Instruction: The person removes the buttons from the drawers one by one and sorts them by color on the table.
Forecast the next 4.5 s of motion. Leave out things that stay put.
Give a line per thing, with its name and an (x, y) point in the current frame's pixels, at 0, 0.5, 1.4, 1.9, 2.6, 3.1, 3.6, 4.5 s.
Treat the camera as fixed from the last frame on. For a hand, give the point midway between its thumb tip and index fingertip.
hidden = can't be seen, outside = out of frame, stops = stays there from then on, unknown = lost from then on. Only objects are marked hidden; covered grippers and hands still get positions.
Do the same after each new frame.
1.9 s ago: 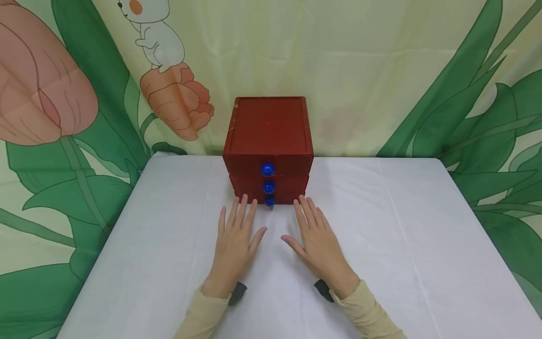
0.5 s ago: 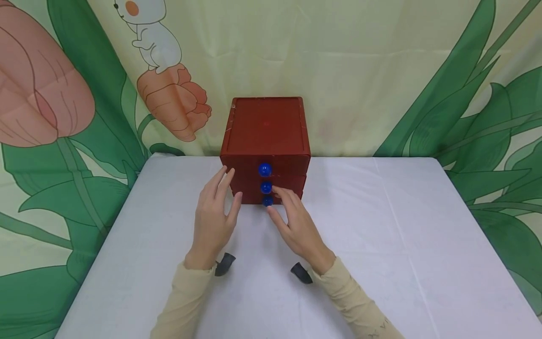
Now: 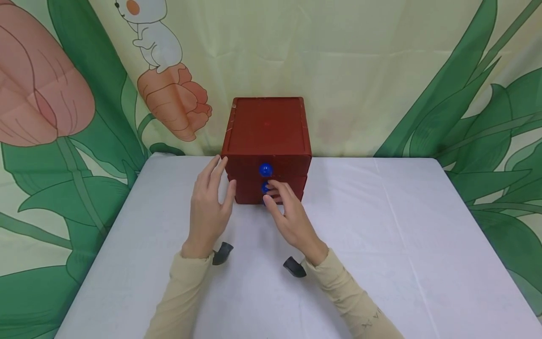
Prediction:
left hand: (233, 170) (230, 159) (230, 148) (231, 145) stops
right hand: (267, 191) (265, 183) (264, 172) (264, 171) (263, 172) (264, 173) (264, 176) (263, 183)

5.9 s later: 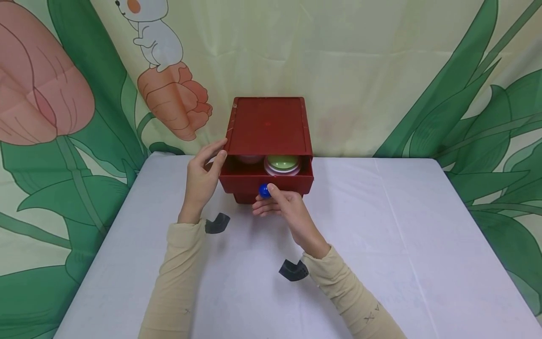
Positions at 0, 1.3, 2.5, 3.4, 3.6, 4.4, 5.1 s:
red drawer with blue knob: (266, 179) (266, 186) (265, 192) (266, 196) (266, 197) stops
right hand: (264, 193) (264, 204) (264, 214) (265, 222) (265, 223) (264, 225) (277, 224)

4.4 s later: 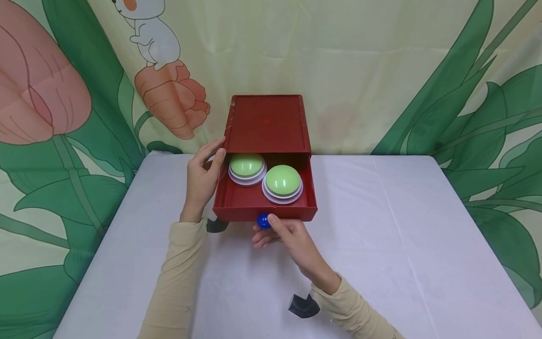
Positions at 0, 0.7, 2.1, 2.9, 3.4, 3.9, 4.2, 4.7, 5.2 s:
right hand: (263, 223) (276, 222) (296, 207) (301, 185) (291, 178) (283, 182) (281, 183) stops

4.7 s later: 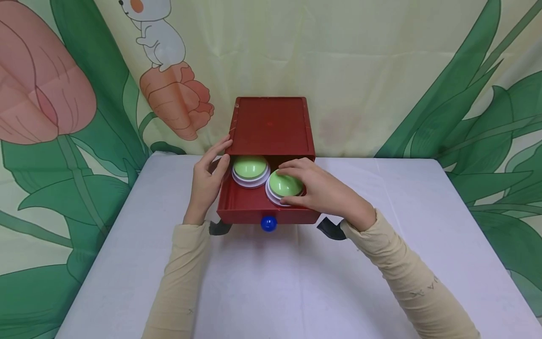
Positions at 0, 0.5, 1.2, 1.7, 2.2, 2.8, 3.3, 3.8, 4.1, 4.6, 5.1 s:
green button with white base: (285, 186) (285, 186) (285, 185) (285, 182) (293, 175) (309, 168) (324, 168) (332, 169) (337, 170) (338, 174) (335, 178)
right hand: (281, 189) (282, 186) (281, 187) (280, 184) (291, 177) (308, 170) (324, 169) (333, 170) (339, 170) (339, 173) (334, 176)

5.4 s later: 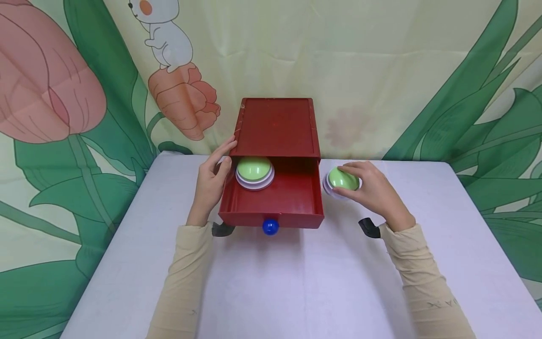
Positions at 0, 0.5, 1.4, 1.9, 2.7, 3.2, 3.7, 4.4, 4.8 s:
green button with white base: (341, 182) (350, 186) (355, 189) stops
right hand: (341, 180) (350, 182) (355, 187) (357, 188) (355, 179) (349, 169) (343, 158) (318, 150) (298, 149)

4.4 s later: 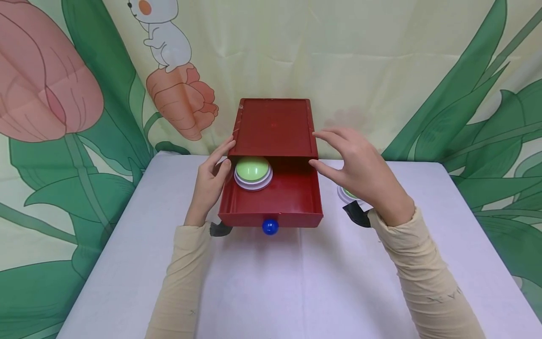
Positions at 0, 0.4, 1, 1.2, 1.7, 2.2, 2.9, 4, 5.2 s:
green button with white base: (252, 172) (252, 172) (252, 172) (252, 172) (252, 172) (251, 174) (250, 175) (250, 179) (253, 185)
right hand: (317, 150) (297, 149) (270, 153) (264, 158) (258, 174) (251, 180) (246, 179) (249, 180) (251, 187)

